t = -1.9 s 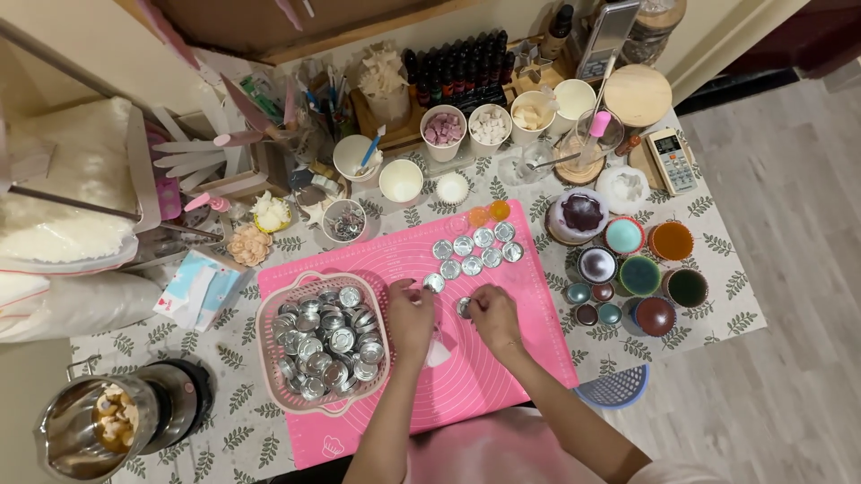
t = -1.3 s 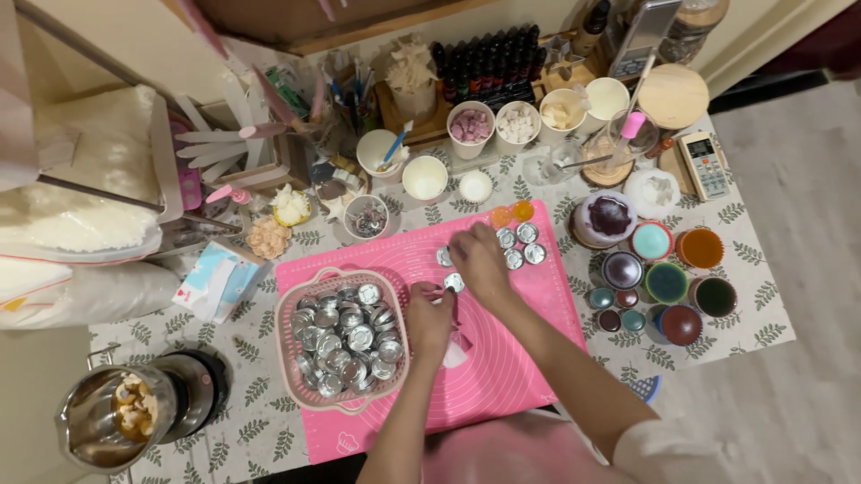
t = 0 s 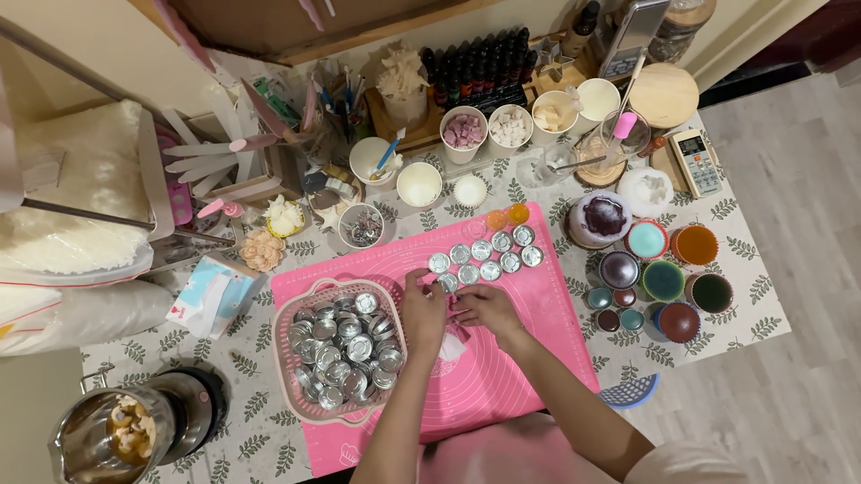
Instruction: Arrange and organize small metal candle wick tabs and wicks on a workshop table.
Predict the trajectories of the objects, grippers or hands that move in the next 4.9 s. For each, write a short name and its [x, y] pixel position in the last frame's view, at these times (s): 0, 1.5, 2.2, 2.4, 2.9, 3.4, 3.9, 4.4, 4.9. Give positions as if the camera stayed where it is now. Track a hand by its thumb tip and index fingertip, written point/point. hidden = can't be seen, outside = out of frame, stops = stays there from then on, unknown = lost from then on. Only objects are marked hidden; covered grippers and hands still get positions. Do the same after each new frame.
small silver tealight cup: hidden hidden [468, 320] [490, 320] [544, 279] stops
small silver tealight cup: hidden hidden [463, 345] [493, 352] [493, 347] [513, 306] [519, 287] [520, 282] [520, 277]
crumpled white tissue: [451, 347] [353, 429] [448, 417] [478, 404] [493, 395] [506, 387] [517, 368] [515, 367] [386, 436]
left hand: [434, 285]/[423, 273] [357, 356]/[352, 328] [459, 335]/[456, 317] [488, 329]/[486, 314] [501, 371]/[479, 329] [516, 321]/[502, 312] [527, 302]/[514, 297] [525, 302]/[516, 294] [388, 350]/[377, 347]
right hand: [466, 300]/[458, 297] [385, 343]/[377, 327] [481, 325]/[472, 317] [508, 323]/[499, 315] [554, 278]/[556, 278] [552, 302]/[560, 295] [547, 300]/[546, 296] [545, 299]/[550, 295] [416, 329]/[405, 311]

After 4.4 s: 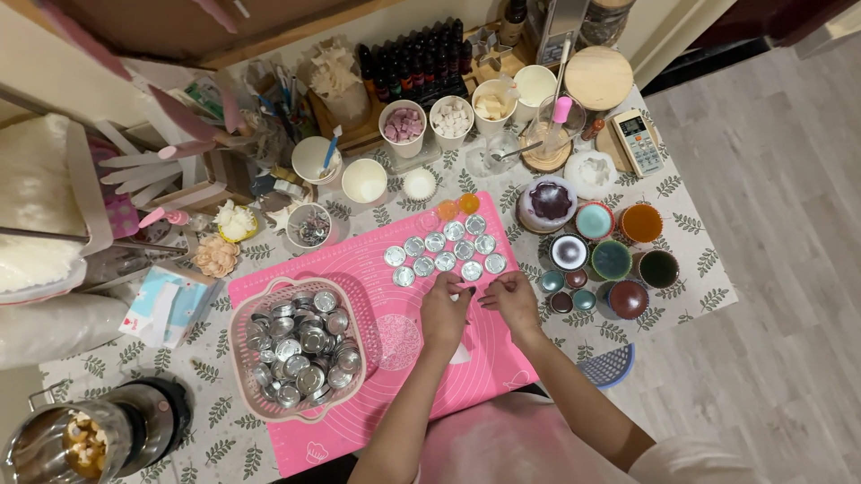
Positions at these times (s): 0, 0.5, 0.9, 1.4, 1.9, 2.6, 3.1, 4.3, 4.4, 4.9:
small silver tealight cup: hidden hidden hidden [382, 289] [452, 286] [451, 276] stops
small silver tealight cup: hidden hidden hidden hidden hidden [325, 327] [428, 297] [428, 283] stops
crumpled white tissue: [460, 354] [326, 431] [299, 420] hidden hidden hidden hidden [400, 399] [370, 413] [323, 421]
left hand: [467, 289]/[460, 281] [326, 346]/[317, 343] [294, 340]/[274, 318] [318, 347]/[303, 313] [334, 340]/[319, 319] [319, 338]/[316, 328] [420, 311]/[419, 305] [403, 321]/[386, 303] [360, 331]/[344, 314] [303, 349]/[304, 328]
right hand: [494, 285]/[499, 281] [356, 323]/[343, 306] [324, 314]/[317, 296] [375, 283]/[371, 286] [445, 295]/[445, 290] [453, 303]/[451, 304] [451, 309]/[443, 302] [435, 310]/[431, 305] [391, 315]/[389, 303] [332, 316]/[325, 305]

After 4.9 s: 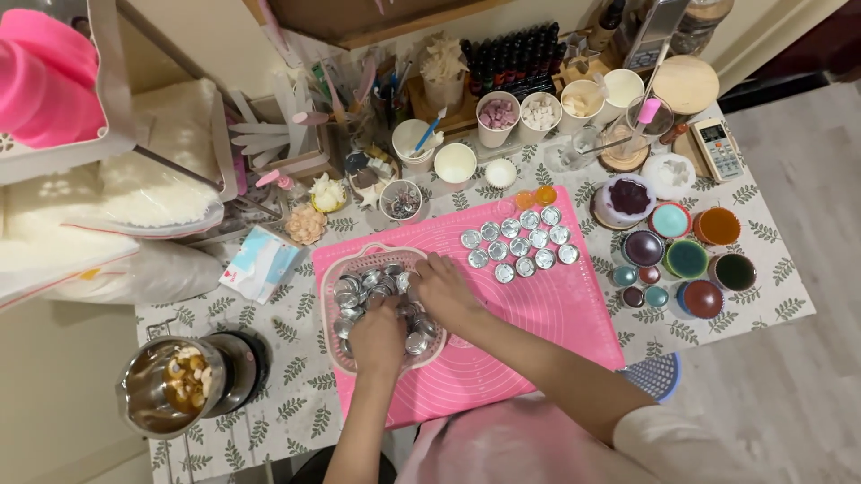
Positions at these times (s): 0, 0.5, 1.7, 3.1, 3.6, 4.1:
small silver tealight cup: hidden [400, 287] [482, 280] stops
crumpled white tissue: [420, 386] [375, 390] [379, 395] hidden [419, 364] [440, 382]
left hand: [396, 320]/[397, 301] [388, 315]/[379, 312] [375, 315]/[371, 308] [419, 320]/[401, 299] [430, 308]/[413, 290] [454, 309]/[448, 285]
right hand: [421, 293]/[415, 282] [419, 302]/[412, 296] [484, 289]/[476, 287] [582, 284]/[586, 269] [497, 298]/[493, 286] [464, 295]/[455, 283]

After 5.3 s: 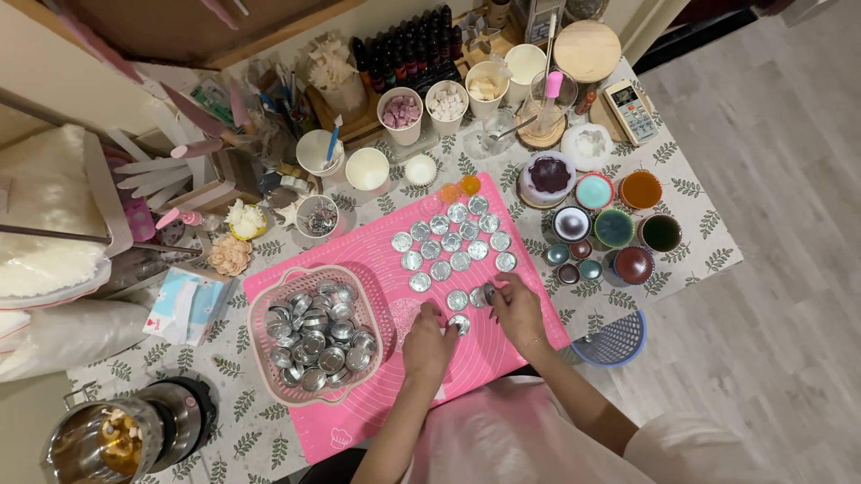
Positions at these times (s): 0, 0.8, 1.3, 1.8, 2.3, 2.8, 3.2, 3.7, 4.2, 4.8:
small silver tealight cup: [492, 292] [487, 267] stops
small silver tealight cup: [478, 297] [470, 279] stops
small silver tealight cup: [459, 324] [438, 310] [435, 301] [432, 294] stops
small silver tealight cup: hidden hidden hidden hidden hidden hidden hidden hidden [318, 345] [486, 319]
crumpled white tissue: [441, 387] [440, 380] [440, 370] [441, 380] [438, 382] [357, 436] hidden hidden hidden hidden
left hand: [453, 327]/[436, 313] [432, 318]/[427, 317] [425, 312]/[427, 312] [436, 316]/[430, 312] [437, 312]/[434, 312] [390, 317]/[389, 318] [351, 381]/[327, 348] [325, 357]/[313, 348] [319, 359]/[315, 344] [471, 331]/[478, 317]
right hand: [495, 294]/[494, 282] [509, 285]/[507, 287] [496, 291]/[491, 292] [487, 291]/[480, 294] [493, 289]/[483, 289] [475, 298]/[470, 293] [354, 378]/[356, 345] [433, 307]/[436, 300] [513, 305]/[511, 282] [499, 317]/[491, 323]

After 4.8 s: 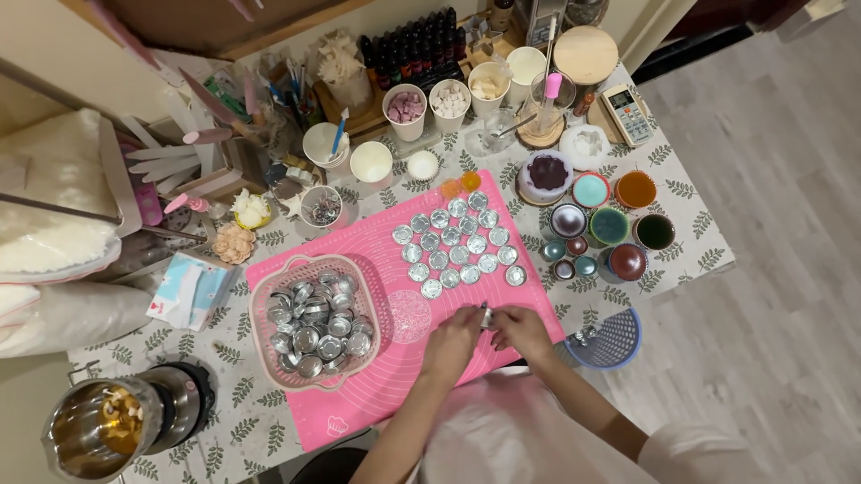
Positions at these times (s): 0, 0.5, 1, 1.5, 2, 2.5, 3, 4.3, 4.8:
small silver tealight cup: [486, 316] [499, 285] stops
small silver tealight cup: hidden hidden hidden hidden hidden hidden [335, 311] [470, 298] [472, 300]
crumpled white tissue: hidden [433, 393] [439, 366] [398, 329] [242, 336] [235, 307] stops
left hand: [471, 326]/[479, 313] [418, 327]/[430, 333] [411, 342]/[411, 317] [339, 336]/[321, 318] [238, 347]/[245, 341] [253, 352]/[238, 346] [259, 352]/[239, 334] [426, 336]/[429, 324] [427, 335]/[429, 326]
right hand: [499, 314]/[491, 320] [508, 298]/[513, 295] [434, 329]/[417, 334] [402, 324]/[390, 313] [323, 331]/[308, 311] [343, 342]/[328, 311] [331, 328]/[326, 310] [470, 309]/[466, 296] [491, 322]/[488, 313]

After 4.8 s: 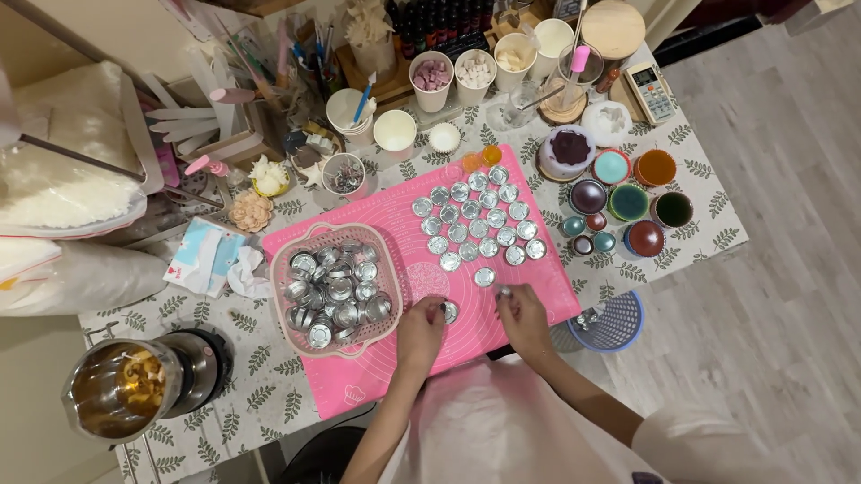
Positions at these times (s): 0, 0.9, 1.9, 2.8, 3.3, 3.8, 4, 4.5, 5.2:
small silver tealight cup: [504, 292] [476, 288] [473, 274] stops
small silver tealight cup: [448, 311] [447, 291] [448, 290] [452, 280] stops
small metal spoon: [540, 100] [540, 100] [540, 100] [540, 100] [542, 97] [540, 92] [540, 106] [515, 137] [515, 140]
left hand: [439, 309]/[441, 301] [440, 294]/[438, 285] [446, 297]/[437, 281] [452, 294]/[435, 268] [365, 263]/[347, 238] [387, 246]/[374, 226] [396, 241]/[383, 221] [411, 239]/[399, 219] [412, 240]/[400, 220]
right hand: [503, 299]/[500, 290] [481, 296]/[474, 281] [495, 291]/[493, 289] [487, 288]/[482, 287] [558, 104]/[562, 104] [562, 92]/[557, 92] [580, 107]/[570, 106] [541, 130]/[532, 130] [536, 132]/[530, 132]

